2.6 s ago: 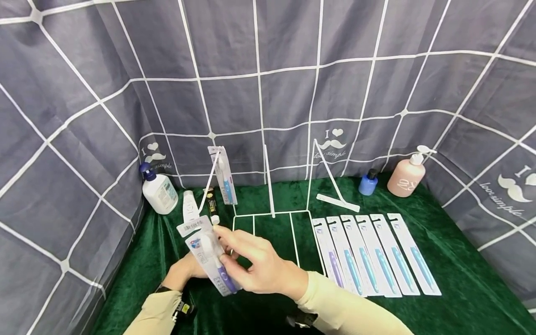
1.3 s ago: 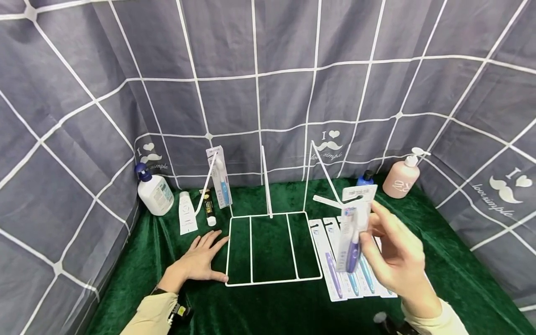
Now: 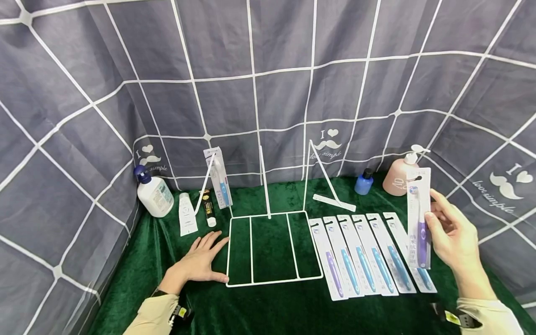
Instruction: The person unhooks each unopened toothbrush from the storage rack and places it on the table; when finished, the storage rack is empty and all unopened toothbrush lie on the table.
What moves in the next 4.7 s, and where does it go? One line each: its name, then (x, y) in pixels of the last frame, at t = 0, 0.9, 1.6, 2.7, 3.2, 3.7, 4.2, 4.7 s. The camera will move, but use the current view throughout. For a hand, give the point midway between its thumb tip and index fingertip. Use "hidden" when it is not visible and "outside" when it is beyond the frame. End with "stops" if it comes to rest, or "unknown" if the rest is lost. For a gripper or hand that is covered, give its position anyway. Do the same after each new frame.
packaged purple toothbrush: (420, 220) (430, 231) (431, 242) (423, 245) stops
right hand: (432, 204) (437, 211) (432, 222) (426, 229) (428, 231) (414, 219) (376, 213) (335, 210)

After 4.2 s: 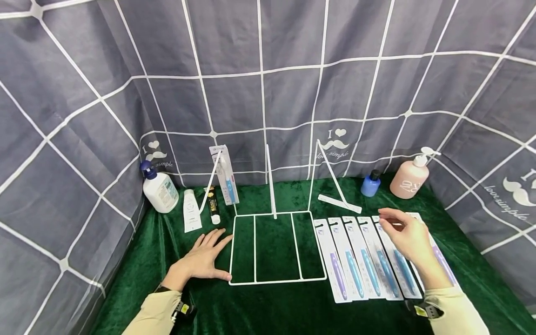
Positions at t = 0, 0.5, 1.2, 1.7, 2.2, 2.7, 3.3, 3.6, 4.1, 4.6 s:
right hand: (383, 215) (342, 212) (290, 197) (260, 187) (246, 173) (236, 167) (231, 170) stops

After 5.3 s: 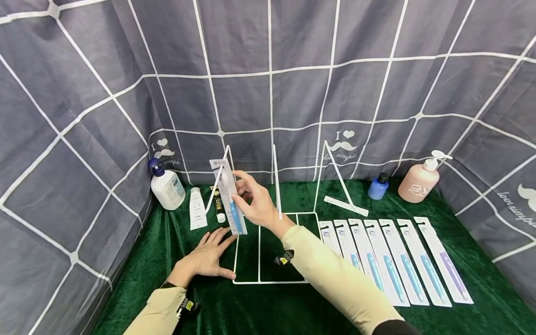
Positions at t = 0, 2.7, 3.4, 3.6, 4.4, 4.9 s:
packaged blue toothbrush: (229, 197) (215, 260) (298, 253) (335, 246) (433, 227) (453, 225)
right hand: (236, 185) (225, 249) (313, 244) (352, 239) (451, 218) (468, 211)

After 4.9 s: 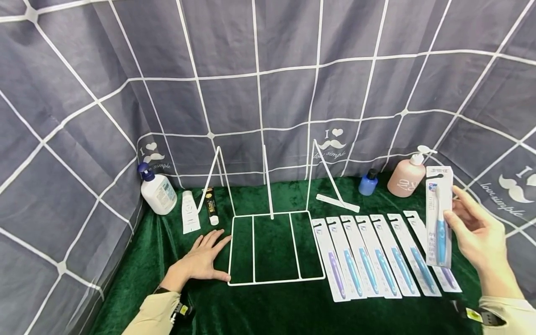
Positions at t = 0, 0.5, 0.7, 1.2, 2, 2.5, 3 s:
packaged blue toothbrush: (439, 217) (446, 225) (447, 229) (451, 241) (447, 244) stops
right hand: (452, 202) (452, 206) (452, 209) (451, 220) (448, 226) stops

